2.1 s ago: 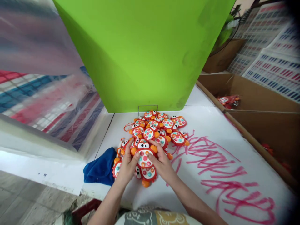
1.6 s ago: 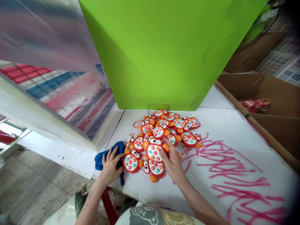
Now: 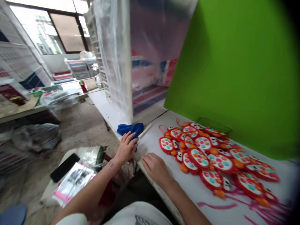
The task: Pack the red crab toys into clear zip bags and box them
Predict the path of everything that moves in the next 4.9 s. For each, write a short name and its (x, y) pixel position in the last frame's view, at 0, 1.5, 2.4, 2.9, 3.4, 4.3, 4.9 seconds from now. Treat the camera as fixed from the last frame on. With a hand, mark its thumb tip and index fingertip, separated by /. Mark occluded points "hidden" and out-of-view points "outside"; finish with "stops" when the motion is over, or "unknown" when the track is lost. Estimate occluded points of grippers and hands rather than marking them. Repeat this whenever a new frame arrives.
clear zip bags with red strip: (75, 181) (75, 181) (81, 180) (85, 182) (87, 183) (88, 181) (85, 184)
left hand: (134, 145)/(139, 140) (92, 178)/(89, 175) (97, 171)/(93, 167) (92, 169)/(91, 165) (85, 170)/(84, 168) (86, 174)/(83, 165) (77, 187)/(82, 178)

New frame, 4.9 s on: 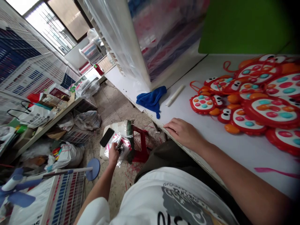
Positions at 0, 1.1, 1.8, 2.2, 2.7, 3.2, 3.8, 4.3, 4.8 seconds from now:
red crab toy: (287, 139) (287, 139) (287, 139) (287, 139) (287, 139) outside hidden outside outside
clear zip bags with red strip: (118, 148) (117, 146) (166, 103) (282, 165) (226, 148) (246, 163) (250, 168) (253, 168) (256, 169)
left hand: (116, 150)/(117, 144) (120, 152)/(122, 143) (149, 108)/(141, 99) (214, 150)/(236, 150) (204, 145)/(220, 143) (248, 201)/(243, 167) (250, 147)/(253, 147) (262, 154)/(272, 155) (266, 156)/(264, 156)
right hand: (167, 128)/(164, 128) (167, 128)/(163, 129) (180, 114)/(175, 112) (297, 173)/(291, 172) outside outside unknown

